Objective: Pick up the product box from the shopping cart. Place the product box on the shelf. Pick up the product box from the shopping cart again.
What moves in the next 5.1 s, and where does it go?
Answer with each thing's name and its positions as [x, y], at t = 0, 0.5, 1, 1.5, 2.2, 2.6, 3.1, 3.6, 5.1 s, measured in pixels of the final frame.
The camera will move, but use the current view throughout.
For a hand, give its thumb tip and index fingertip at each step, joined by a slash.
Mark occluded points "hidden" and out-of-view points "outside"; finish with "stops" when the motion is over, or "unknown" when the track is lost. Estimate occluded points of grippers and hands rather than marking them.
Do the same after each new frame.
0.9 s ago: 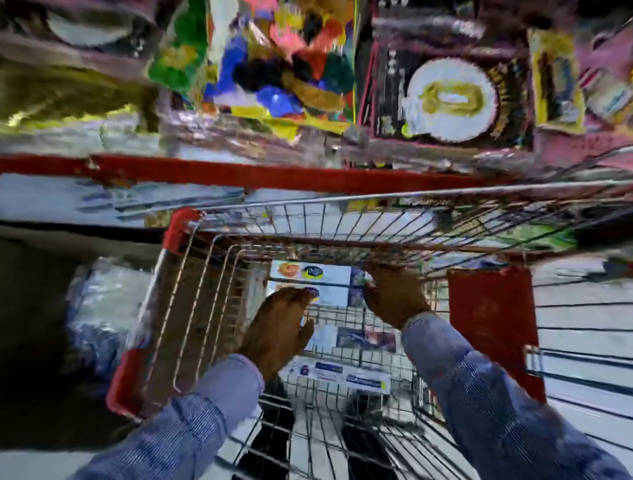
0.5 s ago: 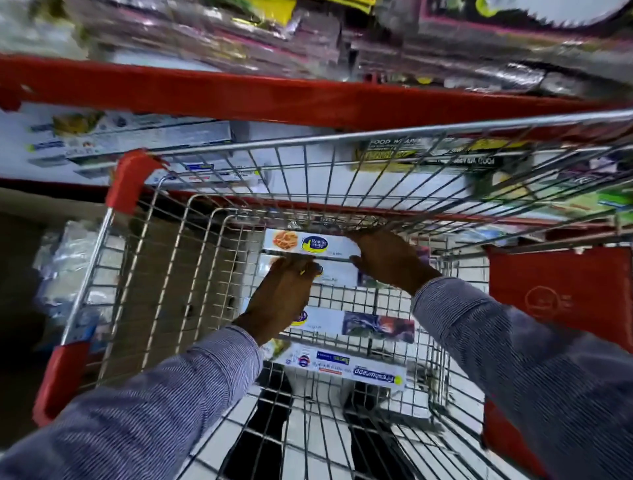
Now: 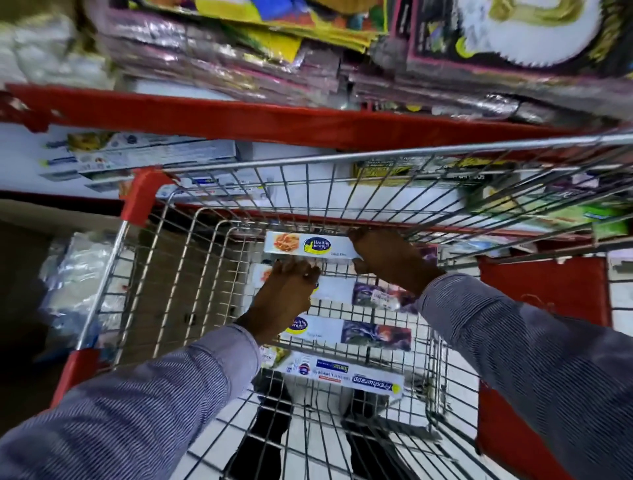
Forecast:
light blue Healthy Wrap box: [350, 248] [357, 23] hidden hidden hidden hidden hidden hidden hidden
light blue Healthy Wrap box: [336, 290] [372, 238] hidden hidden hidden hidden hidden hidden hidden
left hand: [286, 314]/[300, 282] [271, 309]/[297, 182] unknown
right hand: [357, 258]/[355, 232] [376, 64]/outside unknown

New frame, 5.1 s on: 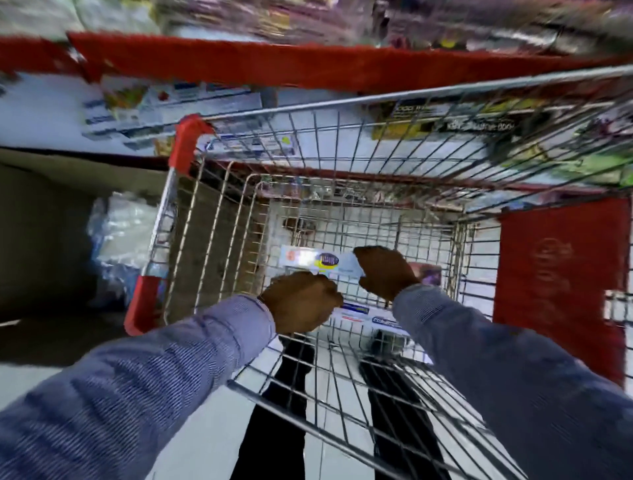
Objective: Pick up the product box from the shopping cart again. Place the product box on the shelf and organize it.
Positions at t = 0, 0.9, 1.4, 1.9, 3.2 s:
light blue Healthy Wrap box: [358, 266] outside hidden hidden hidden
white and blue Freshwrapp box: [348, 314] [424, 220] hidden hidden hidden
left hand: [323, 311]/[320, 313] [348, 247]/[415, 174] unknown
right hand: [365, 277]/[358, 254] outside unknown

